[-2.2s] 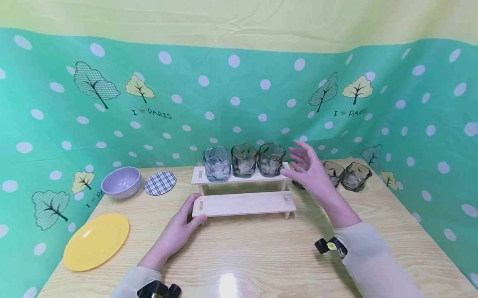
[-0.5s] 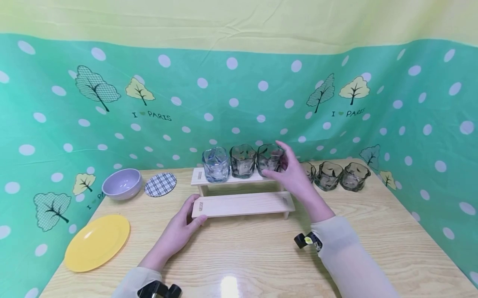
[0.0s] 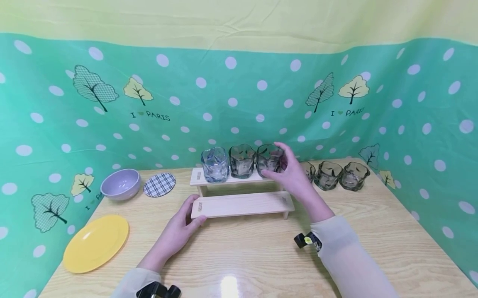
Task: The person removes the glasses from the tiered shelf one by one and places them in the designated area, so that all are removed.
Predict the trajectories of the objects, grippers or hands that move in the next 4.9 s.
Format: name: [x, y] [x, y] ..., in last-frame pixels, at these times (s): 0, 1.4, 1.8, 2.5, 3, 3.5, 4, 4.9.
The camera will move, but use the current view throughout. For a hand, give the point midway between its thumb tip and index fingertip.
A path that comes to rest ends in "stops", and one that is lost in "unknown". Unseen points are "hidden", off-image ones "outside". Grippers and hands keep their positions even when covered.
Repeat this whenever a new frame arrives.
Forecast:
smoky gray glass tumbler: [270, 161] [270, 161] [270, 162] [270, 164] [279, 167] [297, 170] [311, 178] [311, 192]
right hand: [267, 156] [267, 158] [267, 158] [266, 160] [276, 164] [294, 166] [310, 174] [309, 189]

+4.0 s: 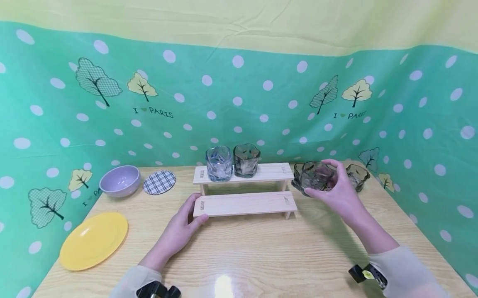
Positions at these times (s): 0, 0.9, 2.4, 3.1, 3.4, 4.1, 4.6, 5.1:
smoky gray glass tumbler: [317, 179] [316, 193] [313, 195] [313, 196] [319, 195] stops
right hand: [313, 174] [311, 190] [308, 194] [309, 194] [313, 191] [303, 169] [280, 161] [258, 157]

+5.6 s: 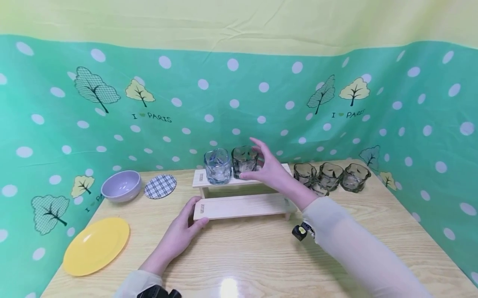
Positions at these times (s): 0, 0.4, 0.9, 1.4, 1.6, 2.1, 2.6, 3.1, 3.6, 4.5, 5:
smoky gray glass tumbler: [245, 162] [245, 162] [245, 162] [245, 162] [246, 162] [245, 163] [246, 164] [248, 163] [254, 161] [281, 167] [299, 170]
right hand: [243, 156] [239, 158] [239, 157] [239, 155] [239, 155] [239, 158] [239, 159] [240, 158] [247, 155] [275, 161] [292, 164]

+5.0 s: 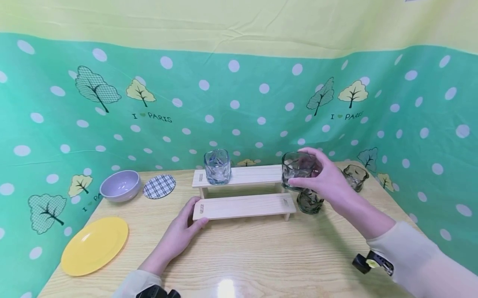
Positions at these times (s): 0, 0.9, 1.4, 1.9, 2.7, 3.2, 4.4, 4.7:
smoky gray glass tumbler: [299, 171] [331, 175] [347, 181] [352, 189] [345, 197] [341, 198] stops
right hand: [292, 165] [326, 169] [343, 177] [350, 185] [344, 194] [341, 195] [343, 184] [331, 175]

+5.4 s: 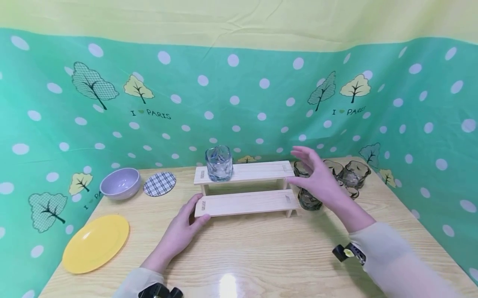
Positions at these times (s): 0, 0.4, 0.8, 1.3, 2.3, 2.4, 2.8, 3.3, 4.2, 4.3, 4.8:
right hand: [288, 162] [267, 163] [254, 160] [237, 160] [214, 160] stops

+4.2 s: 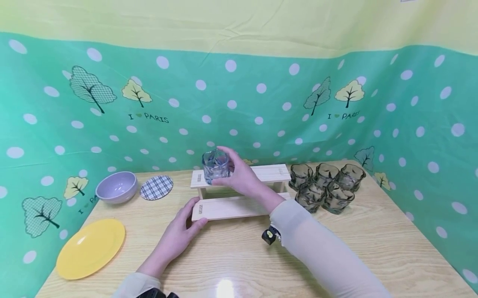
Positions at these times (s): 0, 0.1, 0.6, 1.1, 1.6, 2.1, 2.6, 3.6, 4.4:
clear blue glass tumbler: [216, 167] [216, 167] [217, 167] [220, 164] [237, 160] [261, 159] [292, 156] [346, 166] [369, 176]
right hand: [211, 165] [211, 165] [212, 164] [216, 160] [233, 157] [258, 154] [291, 151] [344, 159] [370, 170]

